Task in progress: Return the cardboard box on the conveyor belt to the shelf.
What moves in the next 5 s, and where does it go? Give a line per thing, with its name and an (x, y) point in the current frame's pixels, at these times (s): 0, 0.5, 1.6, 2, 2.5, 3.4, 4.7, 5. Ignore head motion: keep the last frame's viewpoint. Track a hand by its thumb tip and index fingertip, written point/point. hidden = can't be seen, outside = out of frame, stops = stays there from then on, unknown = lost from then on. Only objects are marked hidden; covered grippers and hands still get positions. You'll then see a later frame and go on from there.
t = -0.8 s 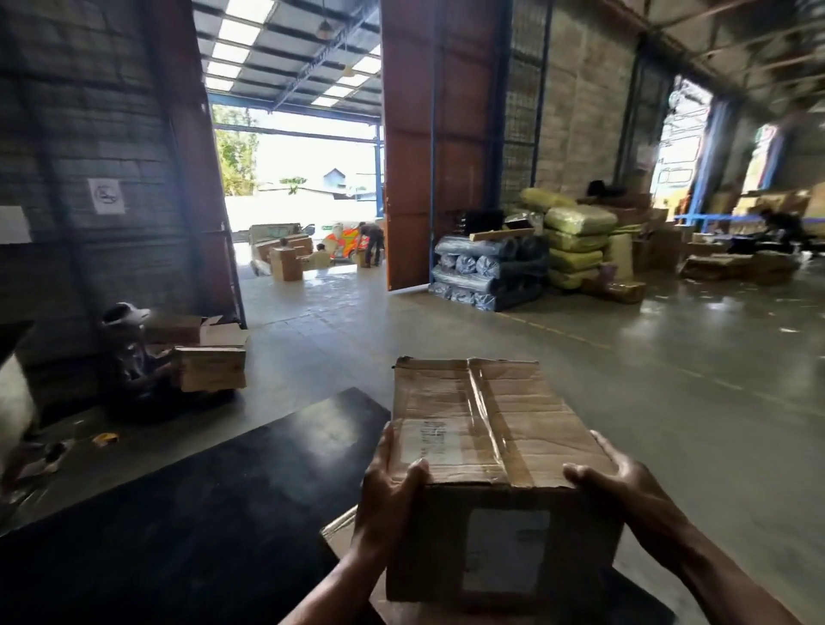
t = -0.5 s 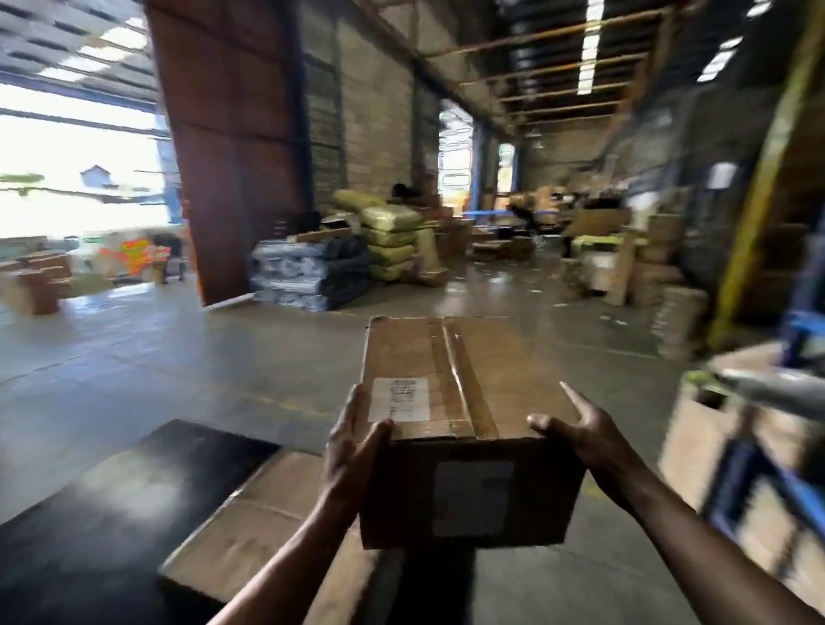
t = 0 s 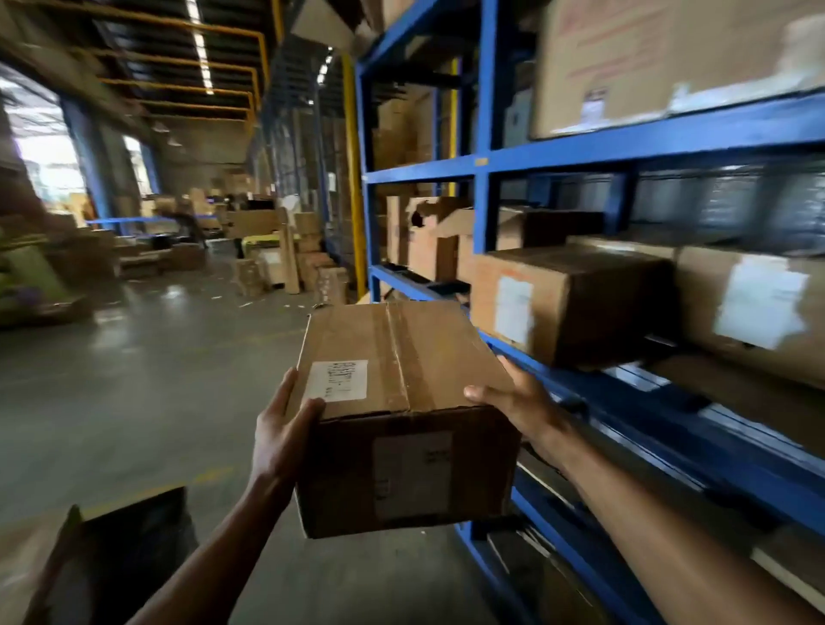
taped cardboard box with white labels: (402, 415) (610, 473) (682, 366) (668, 349) (685, 340) (663, 331) hidden hidden
cardboard box with red Glodway logo: (32, 567) (32, 567) (32, 567) (32, 567) (32, 567) (32, 567) (32, 567) outside
left hand: (322, 399)/(296, 363) (492, 413)/(461, 363) (593, 293)/(591, 285) (601, 296)/(590, 275) (599, 394)/(594, 328) (562, 395)/(563, 332) (1, 598)/outside outside
right hand: (463, 389)/(478, 365) (725, 452)/(717, 410) (743, 361)/(818, 319) (725, 357)/outside (685, 462)/(729, 373) (633, 452)/(690, 385) (120, 508)/(109, 457) (33, 539)/(32, 500)

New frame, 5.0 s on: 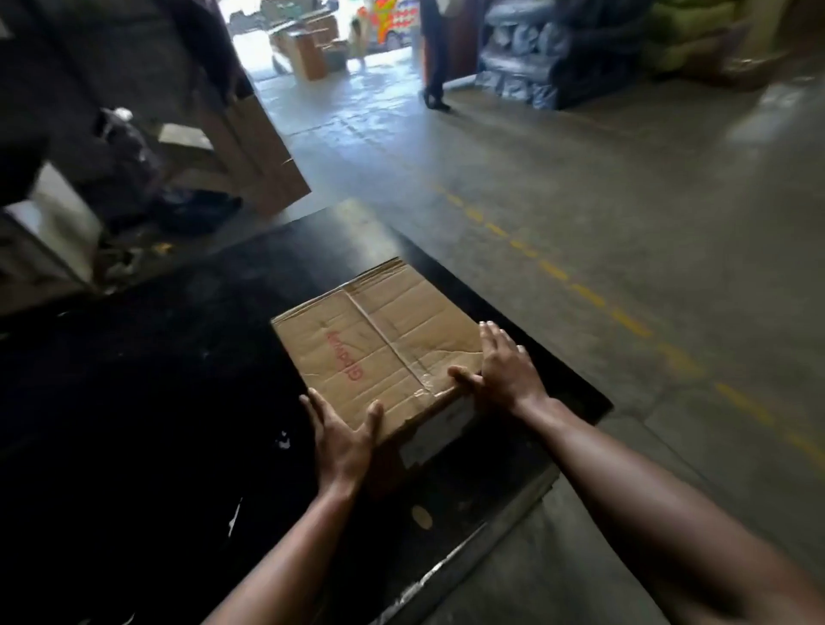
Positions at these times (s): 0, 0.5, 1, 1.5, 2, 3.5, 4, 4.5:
cardboard box with red Glodway logo: (384, 361) (384, 331) (391, 317) (416, 321) outside hidden hidden hidden
left hand: (377, 404)/(306, 391) (364, 369)/(306, 350) (351, 336)/(314, 314) (369, 343)/(348, 304) (573, 477)/(597, 426) unknown
right hand: (448, 367)/(486, 321) (437, 339)/(464, 296) (436, 328)/(475, 295) (448, 369)/(513, 340) outside unknown

